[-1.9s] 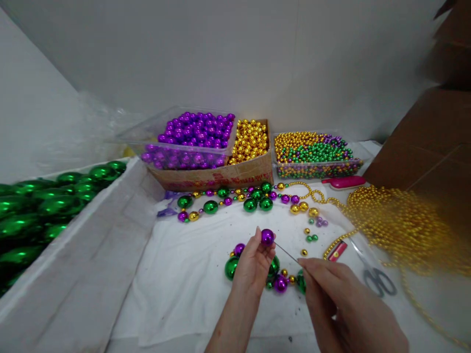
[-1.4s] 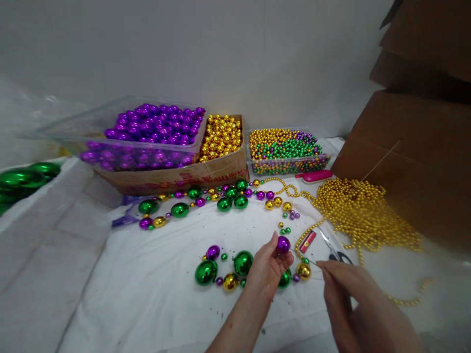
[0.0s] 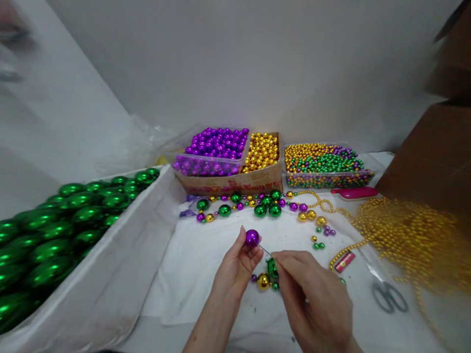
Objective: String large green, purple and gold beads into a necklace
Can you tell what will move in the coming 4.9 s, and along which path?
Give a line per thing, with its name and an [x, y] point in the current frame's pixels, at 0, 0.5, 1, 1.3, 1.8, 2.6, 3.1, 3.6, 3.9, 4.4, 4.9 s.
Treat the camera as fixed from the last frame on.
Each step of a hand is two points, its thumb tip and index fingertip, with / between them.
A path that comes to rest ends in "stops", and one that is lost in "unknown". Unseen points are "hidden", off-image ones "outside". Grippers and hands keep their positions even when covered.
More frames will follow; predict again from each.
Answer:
large purple bead: [252, 238] [241, 279] [242, 281] [243, 280] [242, 281] [242, 281] [272, 272] [309, 264] [307, 265] [301, 263] [300, 262]
long beading needle: [265, 250] [232, 319] [226, 330] [230, 321] [230, 329] [232, 329] [279, 307] [345, 311] [355, 314] [366, 321] [360, 314]
left hand: [245, 231]/[253, 236] [222, 274]/[229, 283] [223, 278]/[230, 288] [224, 276]/[232, 286] [224, 276]/[232, 287] [224, 276]/[231, 288] [262, 271]/[271, 271] [306, 256]/[315, 267] [306, 255]/[317, 270] [302, 256]/[315, 270] [301, 254]/[315, 270]
right hand: [286, 273]/[272, 264] outside/[236, 342] outside/[230, 344] outside/[235, 339] outside outside/[240, 348] outside/[286, 329] outside/[361, 332] outside/[381, 344] outside/[389, 351] outside/[379, 338]

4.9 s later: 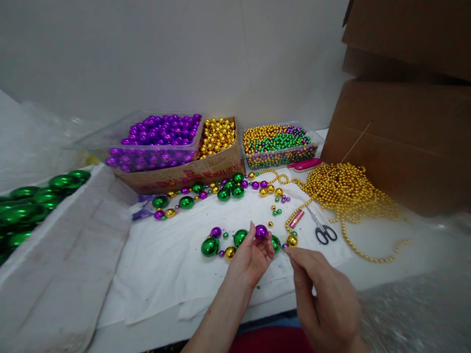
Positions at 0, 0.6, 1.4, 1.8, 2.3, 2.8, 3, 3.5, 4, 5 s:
large purple bead: [261, 232] [260, 234] [265, 195] [243, 219] [253, 228] [261, 235] stops
long beading needle: [277, 243] [268, 241] [234, 163] [214, 162] [209, 113] [294, 203] [299, 199] [301, 202] [298, 205] [259, 227]
small green bead: [279, 212] [279, 212] [279, 212] [279, 212] [279, 212] [279, 212] [279, 212] hidden hidden [250, 229]
partly strung bead necklace: [234, 250] [234, 250] [234, 250] [237, 244] [243, 246] [250, 250] stops
left hand: [254, 223]/[266, 232] [252, 224]/[265, 233] [249, 173]/[257, 175] [236, 165]/[245, 165] [266, 225]/[271, 224] [262, 219]/[268, 219] [262, 218]/[266, 220] [276, 207]/[280, 206] [275, 205]/[276, 205] [243, 230]/[243, 226]
right hand: [297, 268]/[286, 254] [280, 259]/[270, 248] [261, 195]/[257, 185] [261, 176]/[259, 182] [268, 157]/[267, 160] [316, 207]/[319, 208] [327, 204]/[327, 206] [331, 209]/[333, 213] [327, 208]/[330, 213] [291, 234]/[291, 229]

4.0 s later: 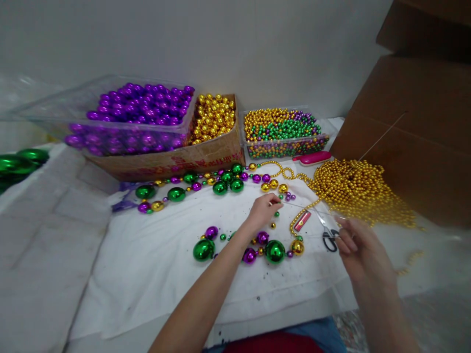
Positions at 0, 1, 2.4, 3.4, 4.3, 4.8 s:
long beading needle: [311, 211] [269, 248] [244, 205] [287, 209] [287, 233] [270, 232]
small green bead: hidden [249, 233] [284, 217] [274, 240] stops
large gold bead: [265, 187] [265, 187] hidden [264, 187] [246, 220] [244, 231]
left hand: [280, 206]/[281, 205] [243, 237]/[244, 233] [266, 205]/[267, 207] [267, 189]/[266, 185] [241, 213]/[250, 215] [238, 229]/[246, 222]
right hand: [350, 220]/[350, 225] [317, 265]/[315, 257] [283, 223]/[278, 209] [332, 213]/[335, 222] [327, 225]/[328, 228] [320, 235]/[320, 237]

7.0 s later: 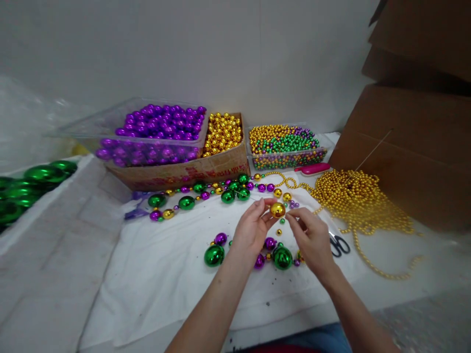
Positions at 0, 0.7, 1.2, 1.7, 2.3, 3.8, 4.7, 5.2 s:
long beading needle: [266, 206] [271, 174] [287, 180] [324, 203] [321, 210] [245, 197] [279, 190] hidden
small green bead: [280, 245] [280, 245] [280, 245] [280, 245] [280, 245] [280, 245] [280, 245] [268, 242]
large gold bead: [277, 210] [292, 234] [289, 238] stops
small purple bead: [292, 206] [292, 206] [292, 206] [292, 206] [290, 201] [284, 208] [295, 228] [286, 228]
left hand: [265, 201]/[270, 201] [288, 182]/[292, 183] [283, 191]/[284, 180] [286, 215]/[292, 212] [287, 210]/[289, 207] [279, 205]/[285, 203] [293, 195]/[296, 186] [270, 244]/[275, 227]
right hand: [289, 218]/[284, 217] [291, 209]/[287, 204] [312, 183]/[313, 187] [354, 209]/[359, 219] [361, 216]/[361, 219] [293, 213]/[288, 210] [307, 197]/[301, 203] [344, 157]/[338, 165]

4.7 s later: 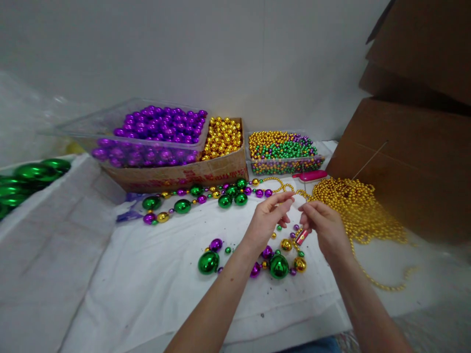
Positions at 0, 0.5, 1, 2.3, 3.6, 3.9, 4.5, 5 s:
large purple bead: [266, 252] [266, 252] [245, 248] [232, 257] stops
long beading needle: [278, 197] hidden hidden [311, 159] [303, 174] [259, 259] [270, 228] [264, 256]
small green bead: [277, 252] [266, 249] [254, 246] [242, 255] stops
large gold bead: [286, 245] [286, 245] [262, 244] [252, 245] stops
small purple bead: [293, 235] [284, 235] [273, 237] [263, 244] stops
partly strung bead necklace: [255, 268] [253, 268] [243, 271] [219, 297] [225, 299] [221, 301] stops
left hand: [292, 203]/[295, 194] [268, 252]/[273, 234] [238, 253]/[241, 252] [254, 311]/[256, 287] [197, 261]/[200, 245] [255, 259]/[258, 249] [252, 227]/[255, 225] [233, 205]/[226, 203]
right hand: [306, 205]/[300, 211] [344, 168]/[338, 176] [363, 182]/[352, 186] [314, 208]/[311, 210] [319, 228]/[317, 224] [274, 263]/[268, 266] [300, 247]/[301, 256] [296, 247]/[294, 249]

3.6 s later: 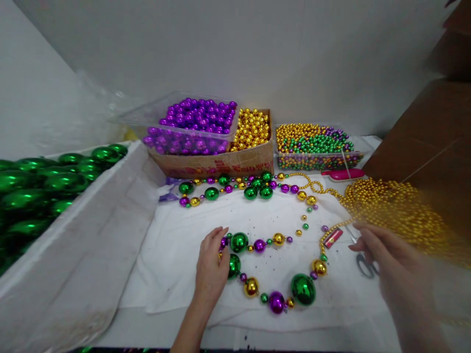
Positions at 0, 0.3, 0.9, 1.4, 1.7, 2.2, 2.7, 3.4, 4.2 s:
long beading needle: [346, 169] [289, 253] [302, 223] [294, 251] [306, 239] [307, 239] [311, 251] [306, 256] [304, 248]
large green bead: [250, 193] [250, 193] [250, 193] [250, 191] [268, 219] [252, 220] [234, 219] [239, 226] [218, 223]
partly strung bead necklace: [251, 284] [249, 294] stops
left hand: [227, 244]/[229, 230] [285, 252]/[287, 243] [280, 219]/[282, 218] [260, 195]/[253, 193] [262, 211]/[272, 214] [245, 215]/[259, 216] [224, 214]/[241, 215] [229, 220]/[245, 220] [210, 220]/[224, 216]
right hand: [363, 231]/[358, 227] [307, 260]/[298, 262] [339, 249]/[338, 258] [332, 248]/[328, 249] [343, 245]/[340, 246] [362, 252]/[359, 252] [360, 251]/[361, 256] [358, 259]/[355, 270] [353, 254]/[354, 264]

